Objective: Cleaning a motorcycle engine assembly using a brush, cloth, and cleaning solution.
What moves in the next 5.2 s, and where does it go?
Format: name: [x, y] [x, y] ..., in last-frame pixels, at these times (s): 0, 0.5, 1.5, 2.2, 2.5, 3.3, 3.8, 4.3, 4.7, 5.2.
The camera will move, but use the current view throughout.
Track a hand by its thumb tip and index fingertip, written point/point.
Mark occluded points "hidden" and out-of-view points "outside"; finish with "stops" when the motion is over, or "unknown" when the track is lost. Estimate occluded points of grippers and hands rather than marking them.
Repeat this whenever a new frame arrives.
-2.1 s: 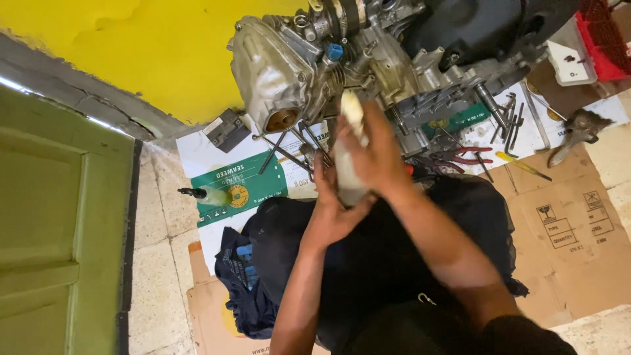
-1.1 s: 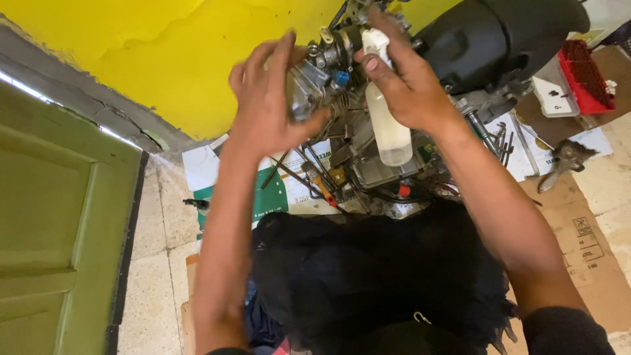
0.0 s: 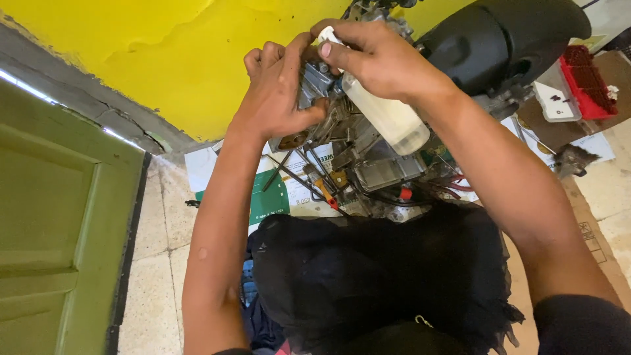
clear spray bottle with white nozzle: [378, 102] [392, 111] [360, 116] [388, 144] [392, 128] [396, 46] [416, 54] [411, 99] [402, 127] [305, 197]
left hand: [321, 107]/[313, 37] [318, 111]/[311, 38] [322, 117]/[313, 11] [307, 99]/[314, 28] [309, 97]/[317, 28] [331, 121]/[315, 50] [329, 120]/[315, 50] [330, 119]/[316, 50] [330, 120]/[314, 51] [269, 134]/[216, 94]
right hand: [326, 49]/[312, 27] [359, 62]/[348, 31] [323, 64]/[312, 38] [351, 100]/[339, 74] [357, 82]/[345, 57] [339, 3]/outside [361, 6]/outside [380, 51]/[367, 20] [388, 92]/[382, 52] [295, 203]/[291, 181]

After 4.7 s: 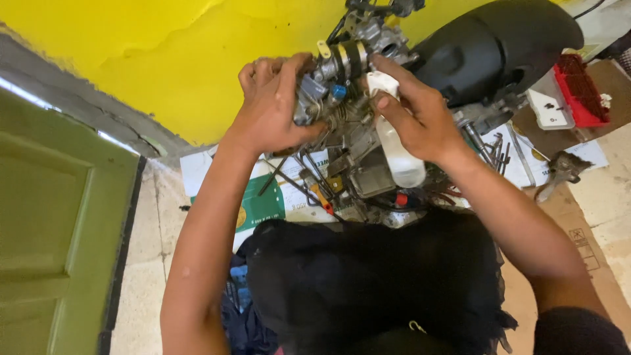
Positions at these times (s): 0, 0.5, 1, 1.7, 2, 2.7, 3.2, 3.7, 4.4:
clear spray bottle with white nozzle: [396, 136] [299, 203] [255, 200] stops
green spray bottle with black nozzle: [185, 208] [185, 208] [185, 208] [191, 218] [253, 205] [407, 109] [397, 100] [376, 144] [361, 215]
left hand: [324, 127]/[308, 59] [262, 142]/[208, 103] [196, 230]/[162, 231] [215, 213]/[187, 217] [295, 217]/[277, 190] [361, 223]/[354, 192] [344, 223]/[340, 202] [343, 223]/[339, 205] [342, 226]/[340, 209]
right hand: [382, 103]/[376, 62] [289, 209]/[286, 187] [245, 202]/[242, 188] [246, 222]/[241, 184] [267, 213]/[256, 164] [374, 36]/[367, 31] [352, 29]/[344, 23] [326, 92]/[316, 64] [349, 168]/[346, 166]

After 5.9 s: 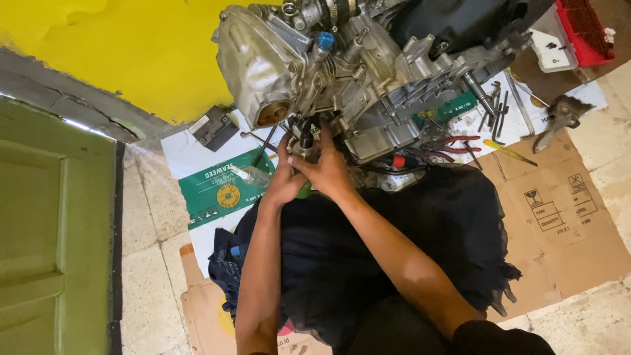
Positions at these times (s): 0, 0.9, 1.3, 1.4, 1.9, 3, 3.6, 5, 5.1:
green spray bottle with black nozzle: [306, 158] [312, 162] [312, 152] [311, 152] [304, 148] [186, 213] [193, 210] stops
paintbrush with yellow and orange handle: [310, 161] [310, 161] [310, 161] [310, 161] [310, 161] [310, 161] [323, 168] [328, 141] [330, 123]
left hand: [305, 169]/[291, 128] [329, 165]/[323, 137] [330, 144]/[322, 126] [331, 147]/[321, 124] [326, 138]/[314, 118] [200, 191]/[167, 200] [226, 208]/[180, 232] [298, 169]/[292, 163] [296, 168]/[290, 162]
right hand: [289, 161]/[315, 124] [298, 185]/[315, 169] [296, 178]/[306, 162] [294, 178]/[303, 161] [291, 174]/[303, 156] [355, 183]/[359, 178] [323, 180]/[328, 169] [319, 145]/[323, 140] [321, 135]/[331, 135]

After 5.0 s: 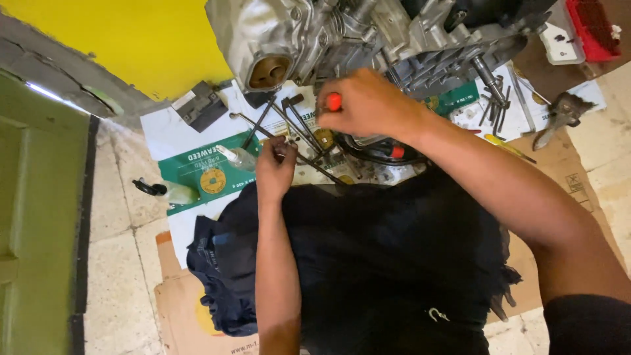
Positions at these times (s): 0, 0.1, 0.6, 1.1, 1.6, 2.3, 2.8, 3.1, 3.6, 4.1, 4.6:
paintbrush with yellow and orange handle: [333, 102] [339, 78] [327, 94] [337, 74] [335, 125] [338, 155] [334, 152] [332, 134] [312, 111] [330, 117] [320, 115]
left hand: [292, 147]/[285, 142] [290, 146]/[283, 141] [288, 145]/[282, 140] [287, 141]/[280, 138] [286, 141]/[279, 137] [288, 140]/[281, 135] [287, 137]/[282, 133] [287, 136]/[282, 132] [289, 136]/[285, 131] [292, 137]/[287, 132] [300, 131]/[311, 128]
right hand: [319, 114]/[324, 110] [323, 100]/[333, 103] [314, 112]/[320, 108] [322, 100]/[329, 99] [323, 146]/[340, 134] [328, 162]/[339, 173] [325, 163]/[331, 170] [325, 142]/[334, 146] [312, 119]/[308, 105] [317, 128]/[332, 119] [309, 122]/[321, 115]

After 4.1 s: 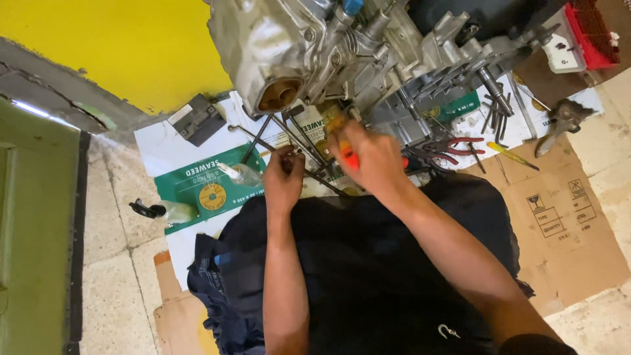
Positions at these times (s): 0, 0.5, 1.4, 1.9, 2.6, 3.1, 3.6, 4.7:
paintbrush with yellow and orange handle: [340, 135] [330, 133] [340, 134] [335, 150] [309, 116] [315, 113] [314, 115] [334, 129]
left hand: [299, 155]/[293, 149] [308, 150]/[319, 145] [303, 149]/[314, 148] [310, 152]/[320, 153] [313, 128]/[304, 122] [315, 129]/[321, 110] [311, 134]/[320, 113] [323, 149]/[332, 125]
right hand: [327, 147]/[342, 138] [319, 141]/[331, 133] [329, 142]/[342, 127] [332, 165]/[337, 152] [369, 171]/[380, 138] stops

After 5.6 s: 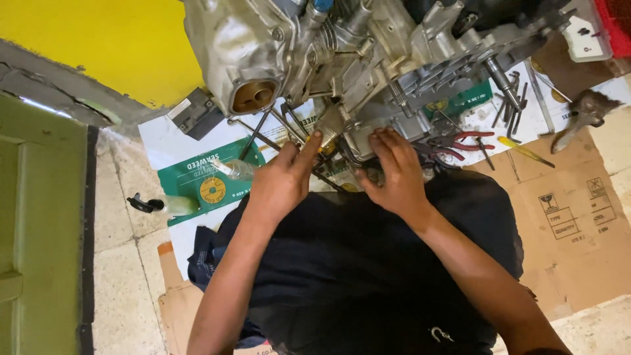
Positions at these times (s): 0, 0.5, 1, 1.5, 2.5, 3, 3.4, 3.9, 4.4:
paintbrush with yellow and orange handle: [319, 141] [304, 147] [293, 143] [292, 101] [294, 97] [296, 95] [303, 95] [316, 117] [324, 146]
left hand: [308, 155]/[314, 133] [301, 164]/[306, 139] [288, 163]/[289, 139] [296, 120]/[295, 99] [302, 110]/[298, 105] [302, 116]/[297, 100] [305, 125]/[303, 103] [310, 139]/[310, 113] [318, 161]/[317, 137]

